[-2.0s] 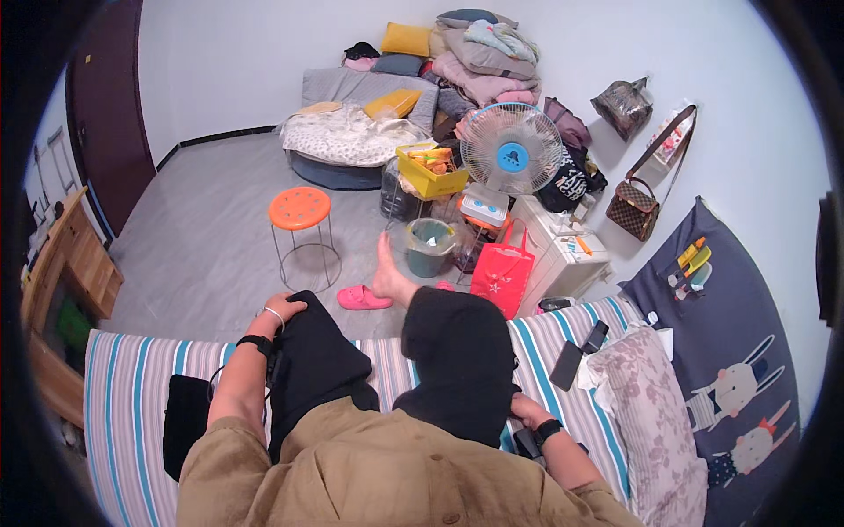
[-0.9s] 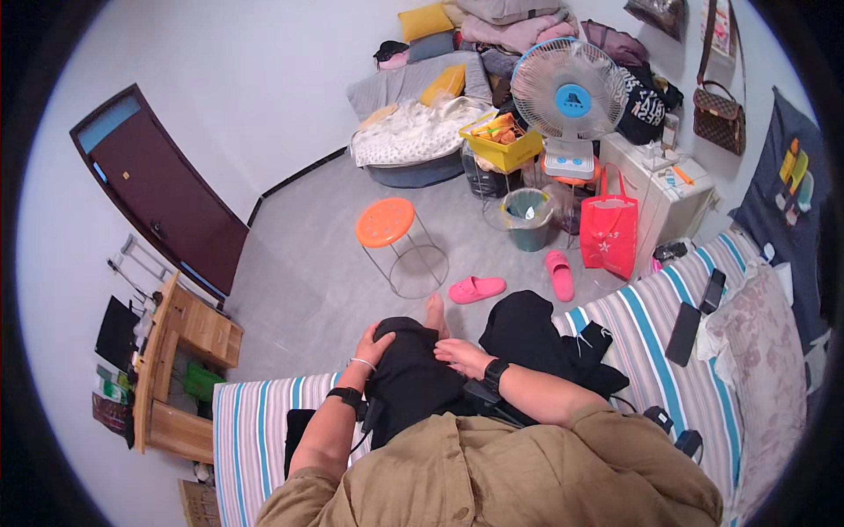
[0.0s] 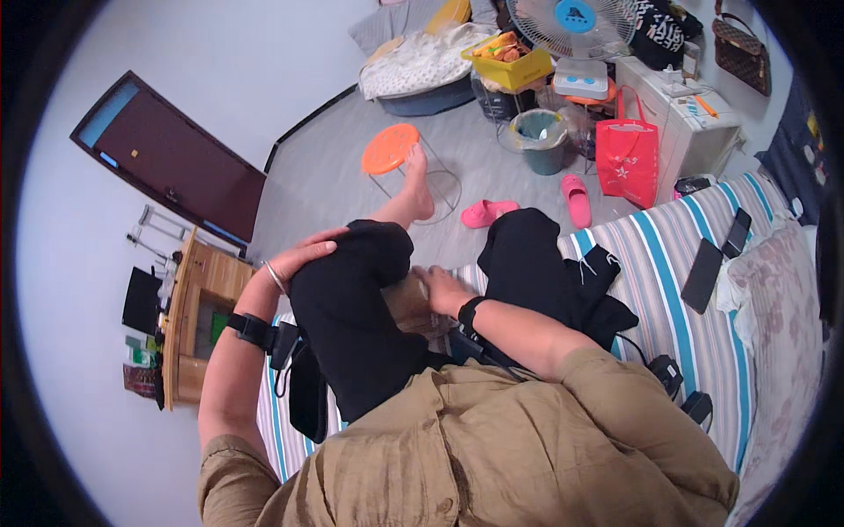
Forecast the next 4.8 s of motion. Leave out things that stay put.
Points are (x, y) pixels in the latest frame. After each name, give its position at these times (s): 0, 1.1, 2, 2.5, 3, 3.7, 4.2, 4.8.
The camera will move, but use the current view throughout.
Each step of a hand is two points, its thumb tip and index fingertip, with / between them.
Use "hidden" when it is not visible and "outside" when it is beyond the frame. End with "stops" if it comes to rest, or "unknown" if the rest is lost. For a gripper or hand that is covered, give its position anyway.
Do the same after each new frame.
folded tan and purple patterned towels: (410, 303) (406, 311) (385, 323) (407, 320) (403, 323) stops
flat black pouch: (307, 399) (307, 399) (307, 399) (307, 400) (322, 455) (271, 467) stops
left hand: (333, 244)/(347, 234) (244, 357)/(253, 349) (260, 420)/(260, 408) (314, 377)/(290, 377) (317, 463)/(306, 454) (242, 390)/(251, 382) (243, 403)/(247, 393) (266, 389)/(251, 375)
right hand: (420, 301)/(417, 269) (443, 302)/(428, 276) (424, 311)/(402, 303) (426, 315)/(420, 287) (420, 311)/(417, 278) (409, 309)/(409, 292) (412, 307)/(411, 296) (420, 308)/(416, 295)

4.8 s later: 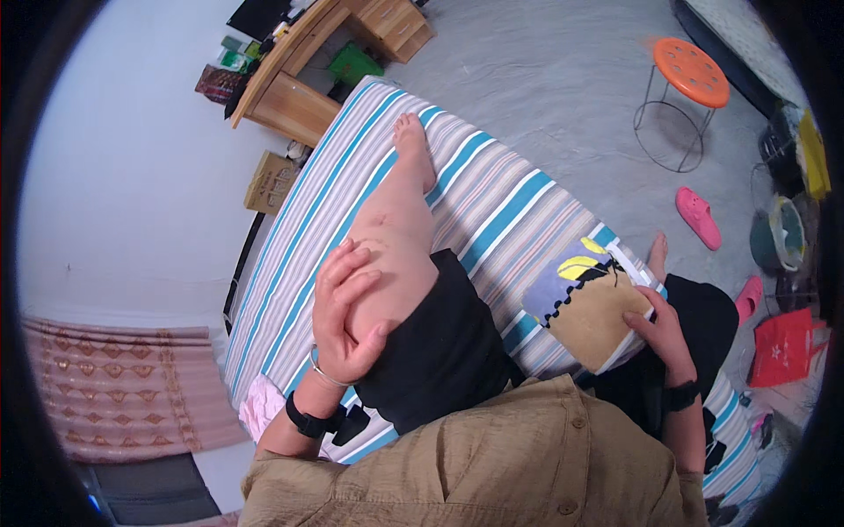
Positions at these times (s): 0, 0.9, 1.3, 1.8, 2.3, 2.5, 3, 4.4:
left hand: (394, 325)/(375, 271) (376, 303)/(398, 268) (374, 292)/(399, 276) (375, 274)/(393, 273) (353, 292)/(371, 286) (346, 298)/(363, 293) (355, 290)/(373, 286) (388, 227)/(423, 229)
right hand: (628, 319)/(634, 292) (632, 317)/(635, 292) (634, 312)/(636, 292) (631, 305)/(633, 289) (632, 302)/(636, 290) (632, 301)/(635, 289) (632, 299)/(635, 289) (631, 306)/(634, 292)

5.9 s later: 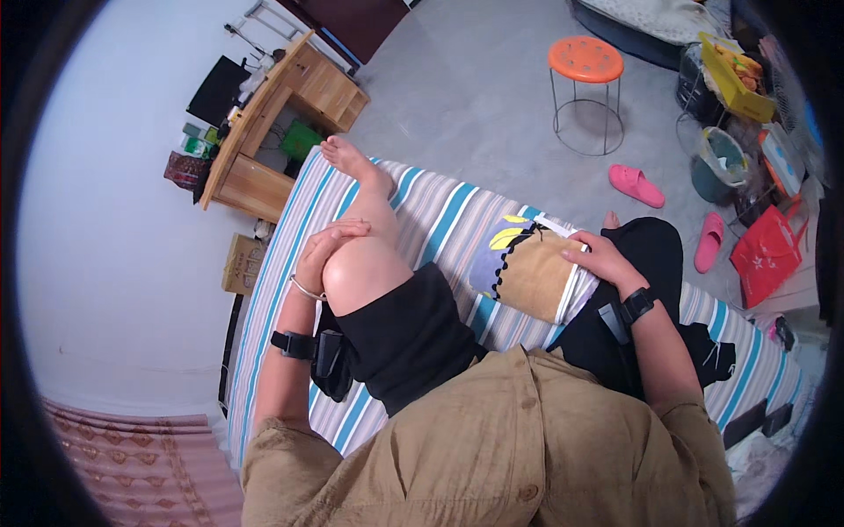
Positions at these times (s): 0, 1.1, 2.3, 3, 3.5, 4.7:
folded tan and purple patterned towels: (533, 267) (472, 271) (496, 253) (516, 256) (535, 244) (534, 235)
left hand: (337, 234)/(365, 236) (341, 264)/(358, 257) unknown
right hand: (566, 255)/(568, 246) (481, 253)/(481, 224) (528, 255)/(517, 241) (570, 246)/(584, 216) (576, 272)/(591, 218) (550, 252)/(571, 214)

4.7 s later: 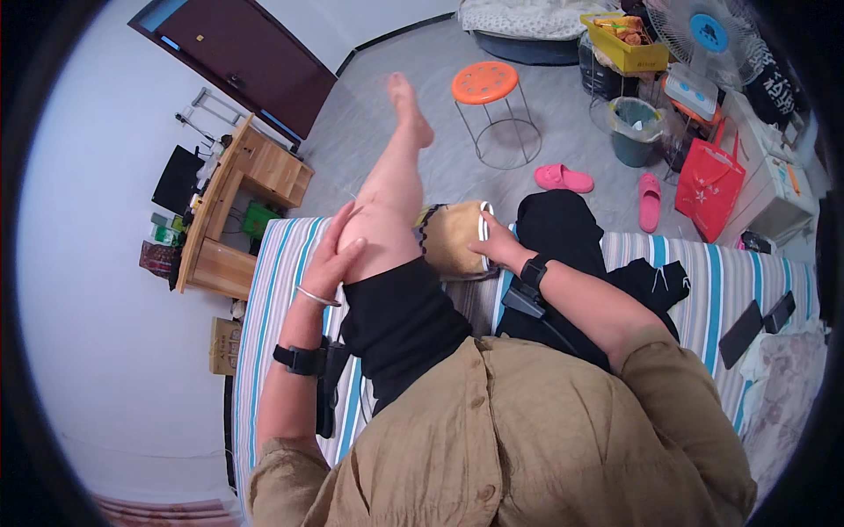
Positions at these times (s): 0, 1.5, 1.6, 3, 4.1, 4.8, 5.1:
folded tan and purple patterned towels: (455, 240) (496, 245) stops
left hand: (365, 245)/(352, 207) (447, 211)/(438, 180) (450, 216)/(443, 185) (458, 209)/(459, 194) (460, 197)/(462, 186) stops
right hand: (468, 248)/(482, 212) (537, 170)/(534, 172) (539, 171)/(535, 172) (536, 198)/(535, 195) (543, 196)/(540, 191) (542, 197)/(540, 189) (536, 195)/(535, 187)

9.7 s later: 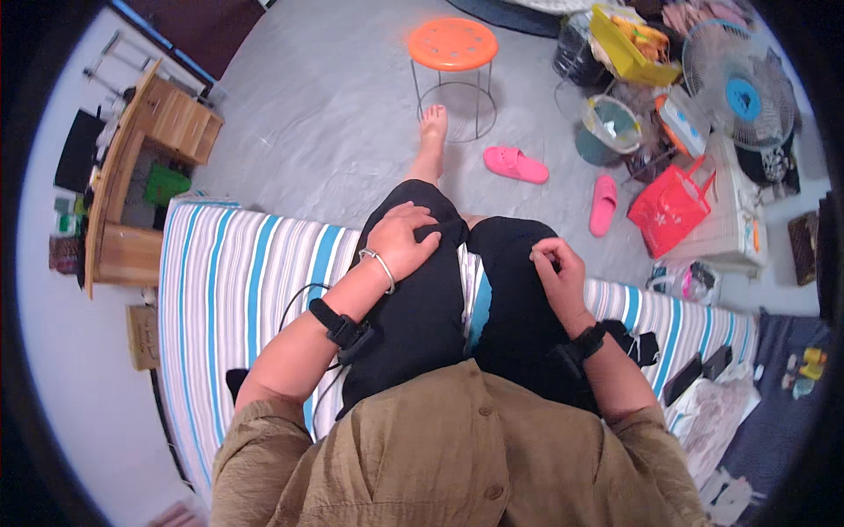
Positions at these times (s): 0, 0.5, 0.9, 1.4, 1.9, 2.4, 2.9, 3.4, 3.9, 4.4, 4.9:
left hand: (434, 235)/(432, 222) (440, 242)/(435, 229) (446, 247)/(442, 231) (449, 258)/(452, 235) (467, 268)/(474, 242) (484, 277)/(491, 250) (476, 281)/(445, 215) unknown
right hand: (534, 256)/(536, 252) (534, 285)/(533, 281) (533, 323)/(531, 319) (538, 321)/(536, 318) (539, 328)/(537, 325) (542, 330)/(540, 326) (544, 327)/(541, 324) (543, 325)/(542, 320) (542, 323)/(542, 318) (624, 341)/(624, 336) (681, 370)/(692, 386)

